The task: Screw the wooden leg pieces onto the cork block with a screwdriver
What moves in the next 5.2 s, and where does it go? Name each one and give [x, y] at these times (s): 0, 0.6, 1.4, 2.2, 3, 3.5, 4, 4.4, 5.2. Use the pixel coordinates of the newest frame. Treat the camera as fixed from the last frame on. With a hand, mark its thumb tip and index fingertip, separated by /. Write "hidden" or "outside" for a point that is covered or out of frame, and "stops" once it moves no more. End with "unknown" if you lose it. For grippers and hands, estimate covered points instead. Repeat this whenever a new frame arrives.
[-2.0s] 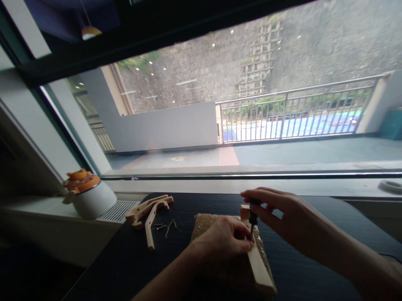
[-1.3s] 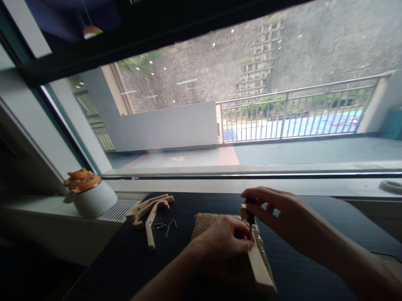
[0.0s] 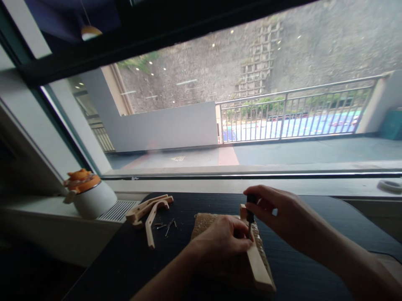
right hand: [249, 204]/[244, 198] [248, 203]/[239, 194] [247, 202]/[246, 198] [244, 207]/[236, 193] [245, 206]/[242, 198] [245, 207]/[245, 201] [246, 206]/[248, 204] [248, 206]/[237, 197] [249, 205]/[241, 197]

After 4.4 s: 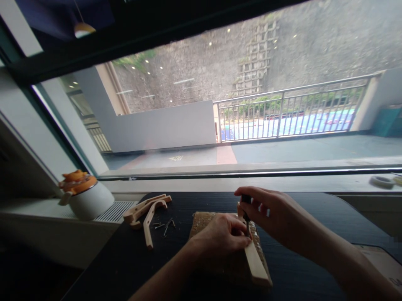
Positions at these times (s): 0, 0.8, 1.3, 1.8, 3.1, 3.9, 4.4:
right hand: [245, 204]/[234, 195] [246, 202]/[238, 195] [244, 202]/[239, 192] [240, 204]/[248, 206] [242, 201]/[238, 193] [243, 200]/[245, 197] [245, 201]/[236, 194]

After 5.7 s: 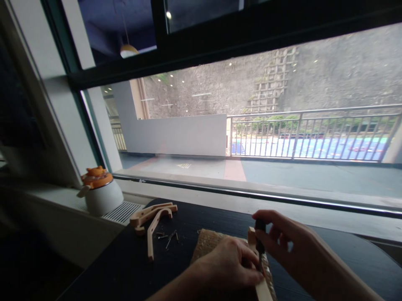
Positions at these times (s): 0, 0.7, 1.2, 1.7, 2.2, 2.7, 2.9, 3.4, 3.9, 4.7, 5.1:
right hand: [256, 231]/[252, 222] [259, 229]/[254, 220] [251, 230]/[263, 235] [257, 229]/[254, 223] [257, 230]/[251, 218] [256, 229]/[253, 220] [259, 231]/[248, 218] [254, 233]/[257, 226] [254, 227]/[262, 233] [254, 228]/[255, 227] [254, 226]/[258, 227]

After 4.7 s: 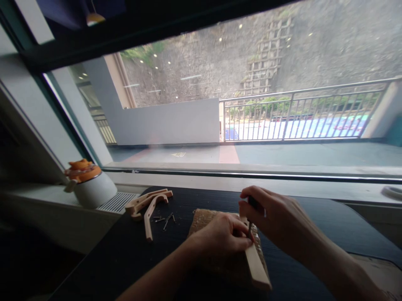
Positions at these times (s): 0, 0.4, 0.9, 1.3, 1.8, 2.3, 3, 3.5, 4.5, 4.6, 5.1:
right hand: [243, 202]/[244, 201] [243, 200]/[247, 201] [240, 200]/[245, 204] [245, 202]/[237, 197] [240, 204]/[239, 201] [239, 201]/[240, 197] [239, 203]/[235, 190] [242, 201]/[232, 188] [247, 201]/[236, 188] [245, 203]/[234, 190] [246, 204]/[236, 191]

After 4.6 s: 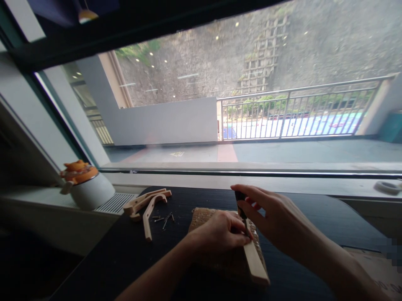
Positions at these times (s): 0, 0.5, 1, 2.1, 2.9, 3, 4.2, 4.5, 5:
black-handled screwdriver: [242, 212] [247, 211] [250, 214] [252, 214] [249, 215] [247, 214] [247, 214] [252, 213] [244, 213]
right hand: [243, 201]/[232, 188] [244, 201]/[234, 190] [243, 201]/[247, 201] [249, 201]/[245, 196] [245, 204]/[236, 192] [243, 204]/[237, 194] [244, 205]/[239, 196] [246, 201]/[254, 205] [240, 204]/[235, 194]

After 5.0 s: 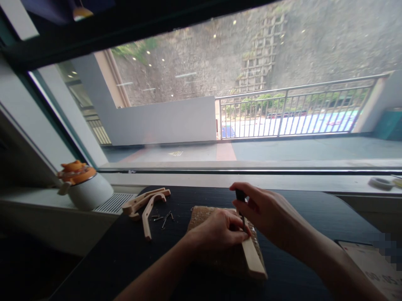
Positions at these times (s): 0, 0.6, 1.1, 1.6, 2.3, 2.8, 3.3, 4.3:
black-handled screwdriver: [242, 210] [239, 209] [242, 207] [245, 207] [251, 208] [246, 207] [244, 211] [252, 209]
right hand: [238, 201]/[232, 192] [238, 201]/[227, 187] [241, 197]/[233, 183] [241, 197]/[241, 188] [244, 194]/[250, 196] [240, 196]/[240, 190] [239, 198]/[232, 191] [244, 189]/[240, 189]

